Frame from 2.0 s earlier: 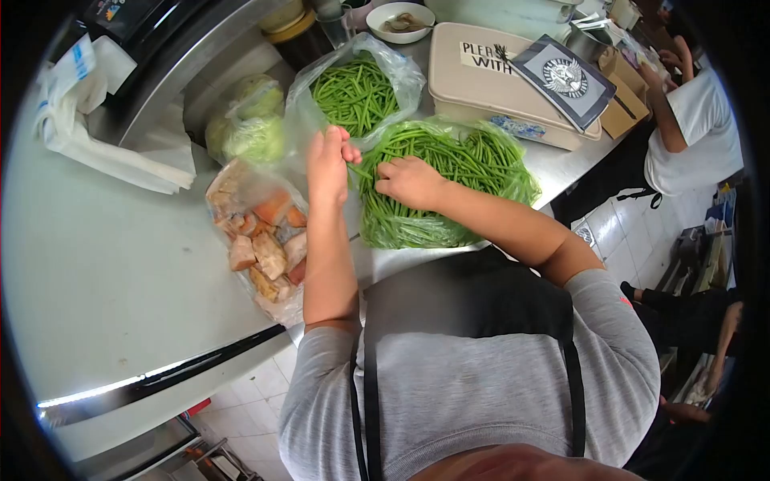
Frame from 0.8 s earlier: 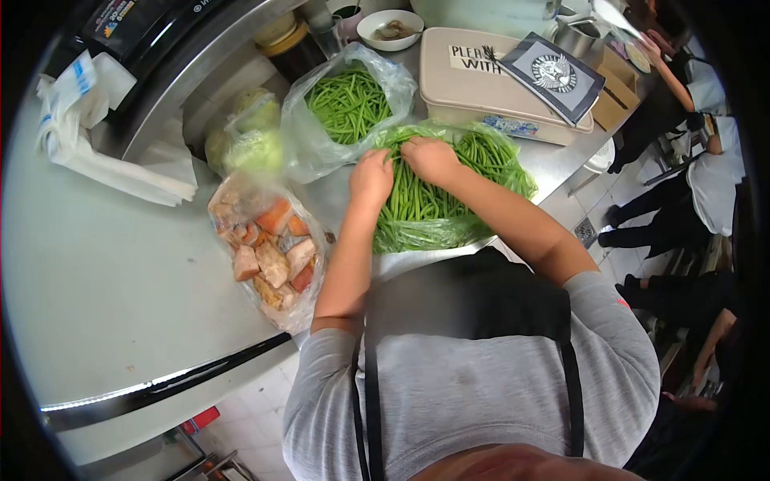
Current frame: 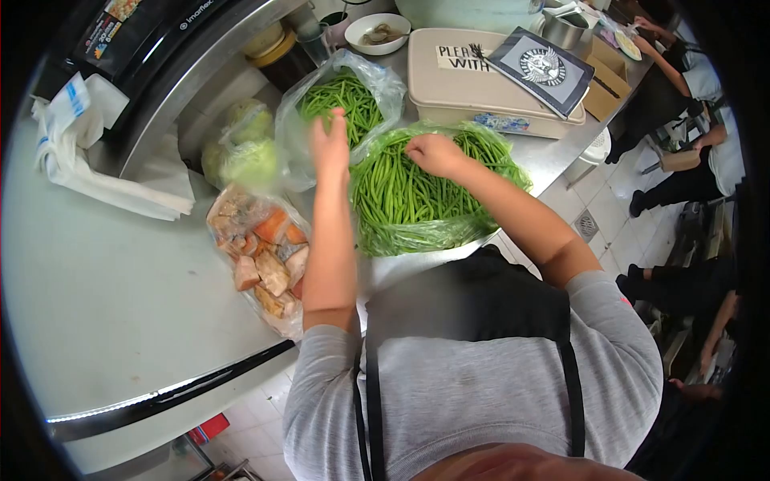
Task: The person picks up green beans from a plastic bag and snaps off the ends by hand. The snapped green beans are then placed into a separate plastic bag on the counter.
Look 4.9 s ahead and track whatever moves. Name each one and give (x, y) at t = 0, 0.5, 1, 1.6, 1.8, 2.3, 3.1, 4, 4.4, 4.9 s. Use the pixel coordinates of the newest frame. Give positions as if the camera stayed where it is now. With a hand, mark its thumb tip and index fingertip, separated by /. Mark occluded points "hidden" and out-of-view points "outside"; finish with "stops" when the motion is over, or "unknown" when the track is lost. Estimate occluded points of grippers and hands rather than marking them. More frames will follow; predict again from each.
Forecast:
bunch of green beans: hidden hidden hidden (411, 155) (421, 153) (390, 151) (363, 160) (386, 155) (393, 177) (380, 143)
left hand: (339, 116)/(339, 111) (378, 141)/(380, 137) (390, 175)/(380, 167) (405, 160)/(401, 159) (421, 154)/(419, 154) (371, 131)/(379, 134) (375, 158)/(377, 158) (388, 147)/(391, 147) (403, 184)/(393, 182) (386, 135)/(388, 138)
right hand: (412, 153)/(409, 151) (410, 170)/(398, 165) (448, 178)/(437, 170) (433, 155)/(438, 150) (438, 133)/(437, 145) (448, 160)/(437, 155) (409, 181)/(415, 173) (414, 156)/(414, 161) (419, 164)/(412, 161) (409, 135)/(409, 141)

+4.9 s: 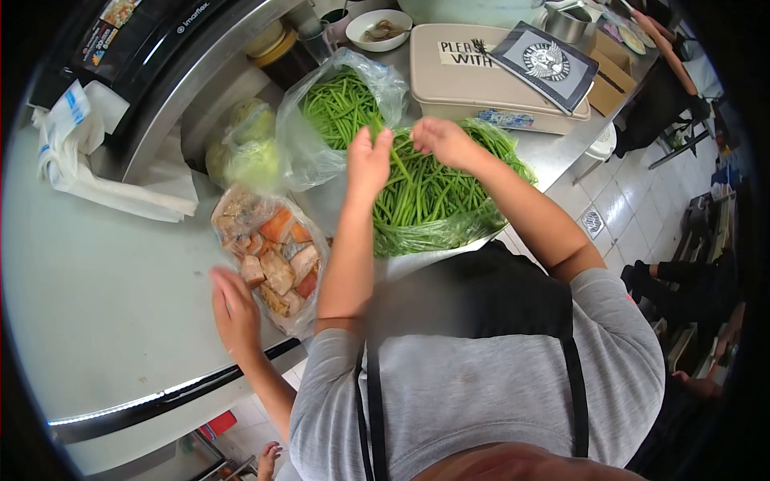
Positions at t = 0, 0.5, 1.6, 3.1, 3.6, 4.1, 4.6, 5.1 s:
bunch of green beans: (383, 142) (373, 145) (388, 150) (410, 149) (379, 150) (360, 160) (399, 164) (382, 160)
left hand: (389, 133)/(390, 136) (353, 132)/(362, 131) (396, 150)/(392, 149) (423, 155)/(421, 147) (379, 128)/(382, 131) (330, 147)/(340, 149) (405, 169)/(397, 165) (391, 140)/(394, 143)
right hand: (412, 133)/(412, 138) (422, 114)/(417, 126) (414, 151)/(418, 148) (427, 135)/(431, 143) (433, 160)/(433, 163) (433, 139)/(435, 151) (417, 159)/(425, 165) (422, 161)/(426, 161)

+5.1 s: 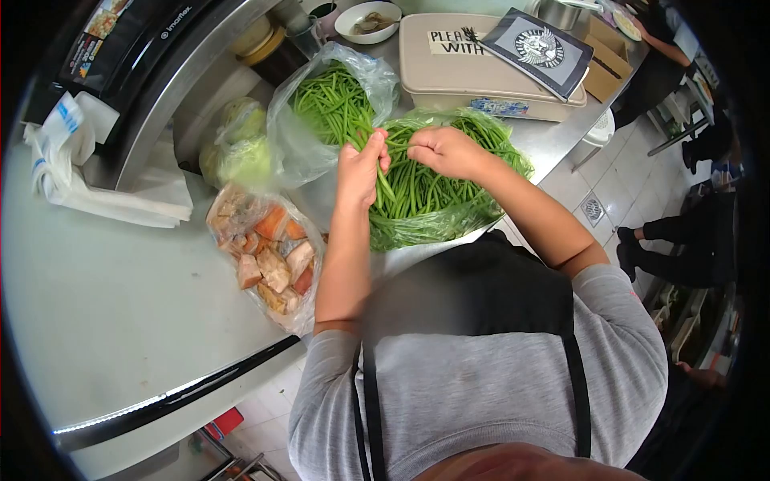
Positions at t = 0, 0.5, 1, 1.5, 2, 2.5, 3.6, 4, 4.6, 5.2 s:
bunch of green beans: (372, 154) (376, 149) (358, 148) (369, 145) (389, 146) (382, 142) (397, 138) (399, 143) (374, 145) (332, 103)
left hand: (380, 133)/(384, 136) (386, 146)/(380, 144) (368, 132)/(371, 133) (379, 132)/(382, 134) (398, 153)/(388, 147) (388, 131)/(393, 129) (408, 148)/(395, 137) (412, 146)/(409, 136) (385, 125)/(382, 122) (339, 102)/(321, 87)
right hand: (412, 153)/(418, 153) (408, 150)/(418, 145) (401, 128)/(402, 138) (408, 121)/(406, 123) (425, 132)/(421, 131) (438, 107)/(434, 110) (409, 123)/(411, 119) (422, 127)/(428, 133) (411, 153)/(422, 159) (417, 149)/(423, 146)

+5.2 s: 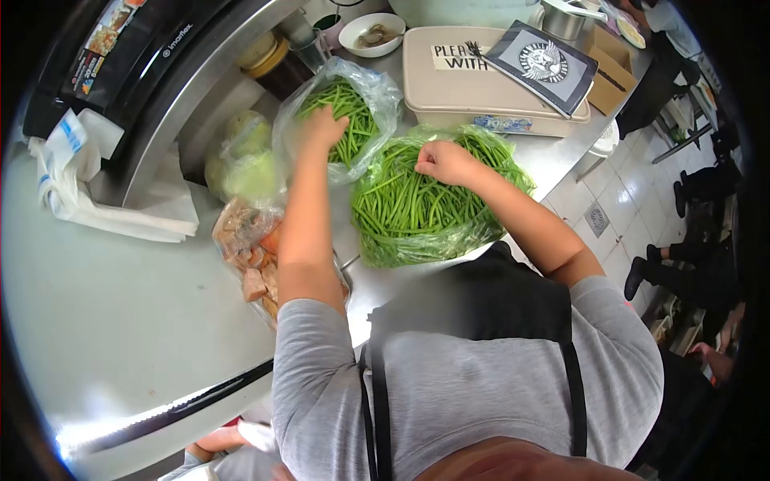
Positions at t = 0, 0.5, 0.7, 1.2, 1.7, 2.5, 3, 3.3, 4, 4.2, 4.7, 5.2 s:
bunch of long green beans: hidden hidden hidden (404, 178) (396, 161) (420, 157) (407, 158) (411, 163) (413, 156) (411, 156) (394, 160) (394, 160)
left hand: (343, 119)/(325, 103) (356, 114)/(333, 98) (399, 166)/(395, 166) (409, 185)/(403, 180) (409, 163)/(408, 167) (427, 172)/(425, 167) (414, 170)/(413, 171) (419, 177)/(408, 175) (414, 168)/(403, 167) (418, 163)/(414, 165) (384, 135)/(388, 139) (374, 133)/(381, 138)
right hand: (420, 168)/(426, 165) (407, 164)/(401, 153) (413, 166)/(403, 157) (472, 183)/(460, 174) (442, 154)/(443, 146) (442, 145)/(447, 143) (465, 111)/(470, 116) (427, 161)/(430, 149) (443, 143)/(444, 136) (434, 142)/(440, 140) (434, 160)/(437, 155) (424, 170)/(432, 165)

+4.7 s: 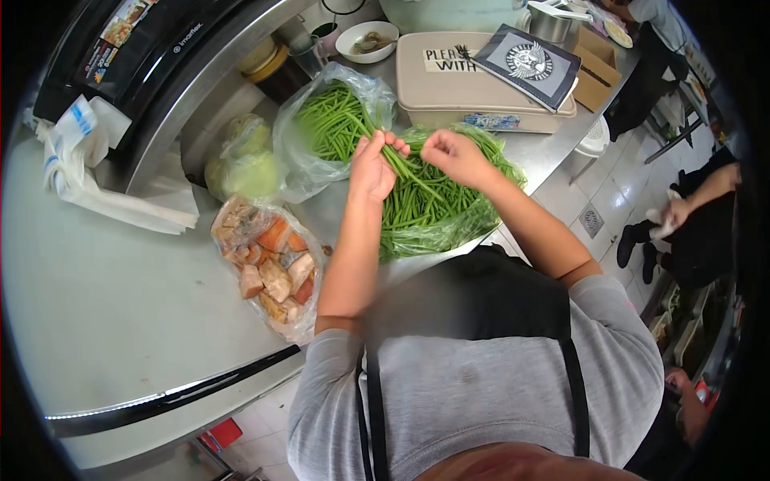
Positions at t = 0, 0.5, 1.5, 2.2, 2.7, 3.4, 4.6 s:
bunch of long green beans: (387, 153) (388, 152) (382, 141) (358, 141) (370, 143) (373, 148) (396, 167)
left hand: (378, 129)/(382, 132) (369, 127)/(376, 132) (368, 127)/(379, 120) (335, 130)/(347, 125) (346, 133)/(357, 130) (354, 139)/(368, 138) (398, 151)/(402, 147)
right hand: (426, 152)/(428, 148) (416, 160)/(424, 156) (396, 150)/(395, 145) (430, 121)/(428, 119) (411, 123)/(412, 134) (413, 144)/(421, 139) (413, 171)/(418, 176)

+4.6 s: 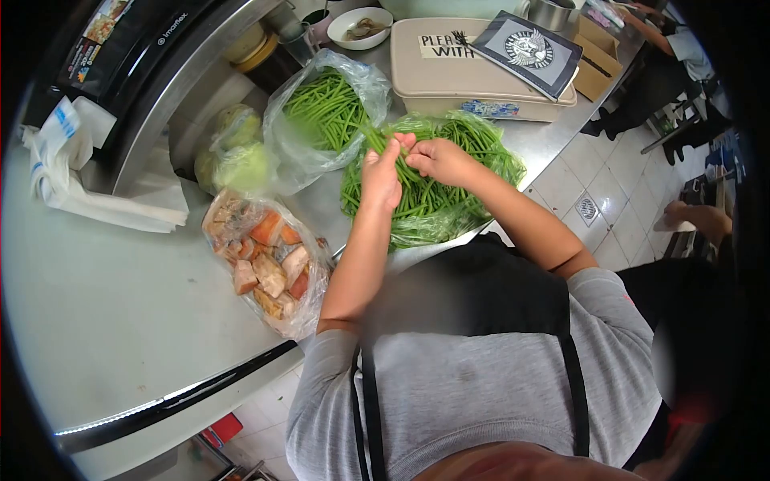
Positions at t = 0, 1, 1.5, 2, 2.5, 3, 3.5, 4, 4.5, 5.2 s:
bunch of long green beans: (392, 156) (395, 143) (421, 147) (404, 146) (403, 148) (391, 151) (396, 136) (410, 133) (361, 144) (364, 155)
left hand: (394, 139)/(398, 135) (409, 147)/(410, 148) (430, 148)/(427, 137) (415, 132)/(420, 135) (410, 131)/(415, 133) (402, 136)/(403, 136) (410, 133)/(412, 134) (412, 145)/(407, 143) (362, 124)/(366, 121) (367, 125)/(370, 131)
right hand: (410, 161)/(415, 166) (419, 134)/(425, 127) (445, 158)/(455, 156) (432, 127)/(434, 134) (424, 145)/(431, 147) (417, 148)/(421, 149) (414, 151)/(420, 146) (426, 131)/(427, 128) (421, 132)/(420, 140) (404, 194)/(412, 188)

